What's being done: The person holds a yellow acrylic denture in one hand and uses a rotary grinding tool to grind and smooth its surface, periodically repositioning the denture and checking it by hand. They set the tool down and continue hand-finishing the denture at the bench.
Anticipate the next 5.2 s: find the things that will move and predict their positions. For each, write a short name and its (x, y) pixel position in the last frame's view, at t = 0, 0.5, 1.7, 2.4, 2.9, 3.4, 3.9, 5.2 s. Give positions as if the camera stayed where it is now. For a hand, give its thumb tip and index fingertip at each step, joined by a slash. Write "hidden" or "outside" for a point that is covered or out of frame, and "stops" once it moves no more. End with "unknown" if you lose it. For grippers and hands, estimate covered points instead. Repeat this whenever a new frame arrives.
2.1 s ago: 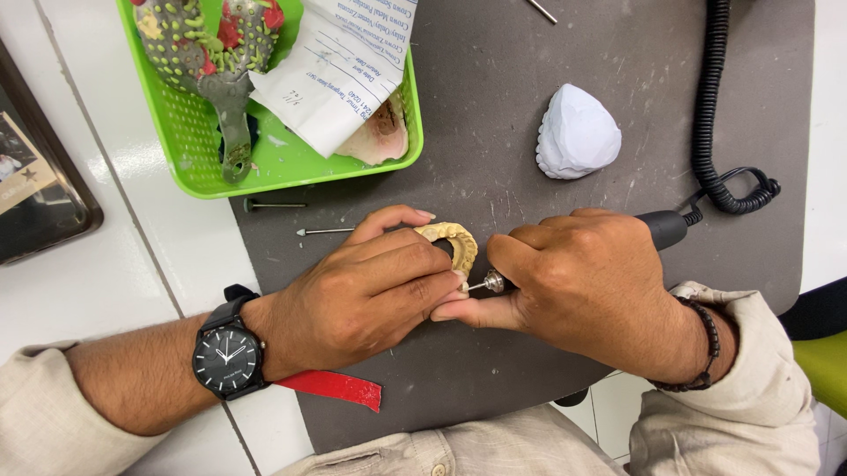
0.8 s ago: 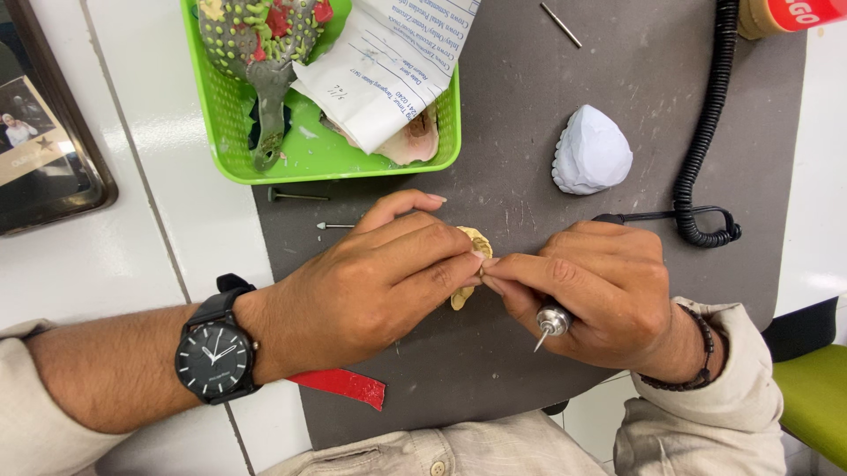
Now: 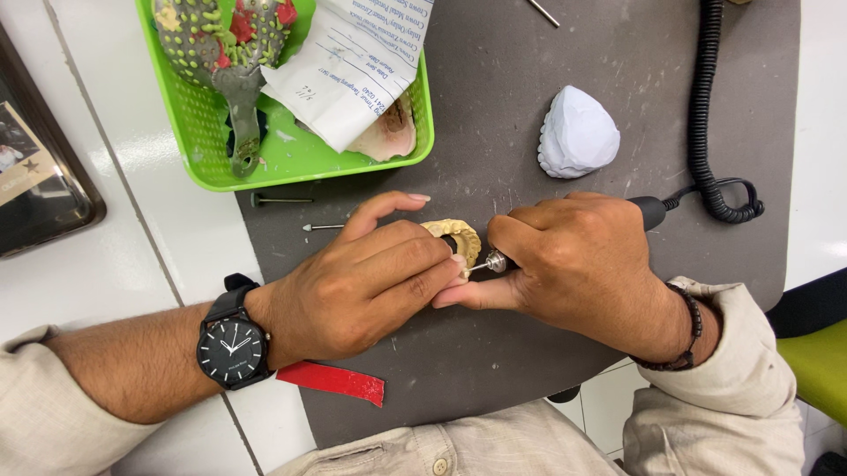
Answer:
left hand: (439, 297)/(460, 264) (439, 295)/(460, 265) (437, 299)/(460, 269) (436, 299)/(460, 270) (437, 308)/(458, 276) (435, 301)/(457, 273) (439, 303)/(459, 276) (453, 306)/(464, 282)

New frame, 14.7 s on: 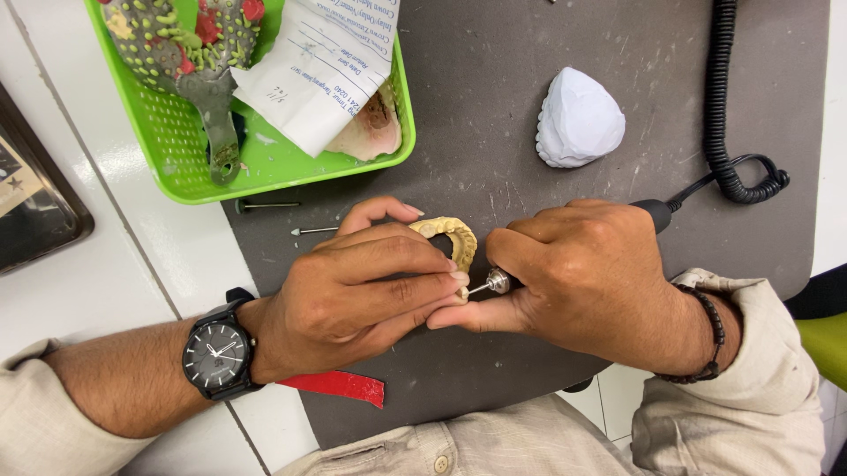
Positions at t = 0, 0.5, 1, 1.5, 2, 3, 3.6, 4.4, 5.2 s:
right hand: (441, 326)/(515, 271) (442, 329)/(512, 272) (440, 327)/(529, 272) (438, 329)/(528, 272) (438, 330)/(534, 274) stops

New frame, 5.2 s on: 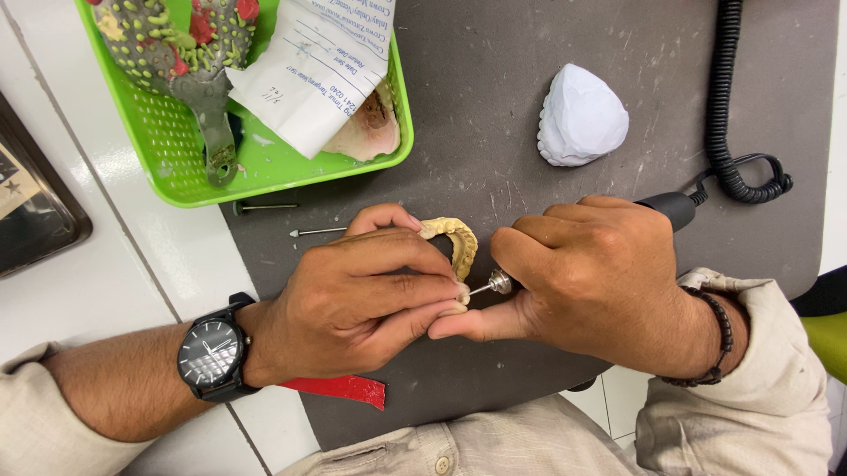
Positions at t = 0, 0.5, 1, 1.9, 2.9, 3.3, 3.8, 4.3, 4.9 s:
small ivory dental crown: (463, 294) (459, 302) stops
right hand: (438, 330)/(539, 276) (441, 326)/(538, 274) (441, 330)/(528, 280) (439, 333)/(517, 282) (440, 333)/(519, 280) (443, 333)/(519, 280) (445, 331)/(527, 280) (444, 331)/(519, 280) (440, 331)/(517, 277)

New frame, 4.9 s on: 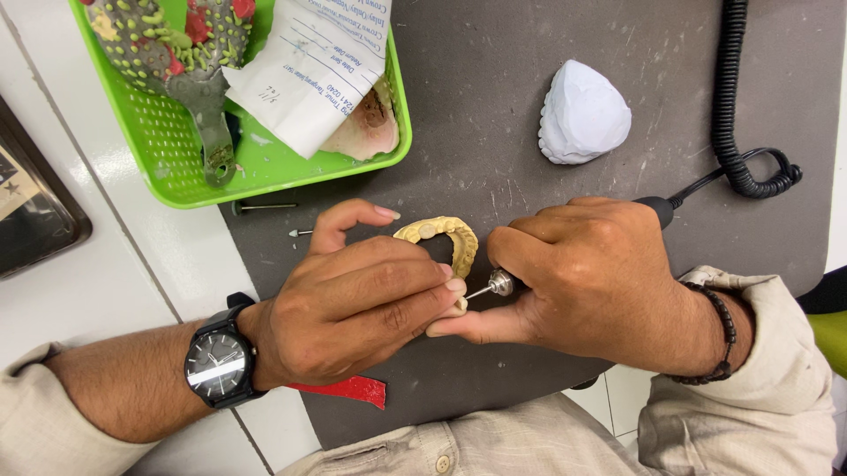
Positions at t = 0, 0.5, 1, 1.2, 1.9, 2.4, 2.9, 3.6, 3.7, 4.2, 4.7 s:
black corded rotary grinding handpiece: (582, 246) (577, 249) (589, 239) (586, 241) (584, 244) (583, 245) (583, 245) (587, 239) (601, 227) (595, 230) (578, 229)
small ivory dental crown: (459, 304) (458, 304) (464, 292) (463, 294) (464, 293) (464, 292) (464, 292) (462, 284) (456, 273) (449, 259) (459, 281)
left hand: (438, 318)/(452, 296) (438, 315)/(452, 295) (440, 314)/(454, 296) (440, 313)/(453, 299) (443, 313)/(453, 300) (444, 312)/(454, 296) (444, 312)/(454, 296) (443, 301)/(452, 282) (438, 283)/(449, 269) (437, 270)/(444, 259) (448, 302)/(451, 284)
right hand: (440, 329)/(517, 274) (441, 330)/(508, 277) (436, 325)/(533, 268) (437, 328)/(528, 268) (435, 329)/(524, 269) (436, 332)/(519, 268) (436, 333)/(515, 268) (445, 317)/(537, 266) (455, 302)/(550, 257) (458, 286)/(536, 257) (439, 315)/(530, 259)

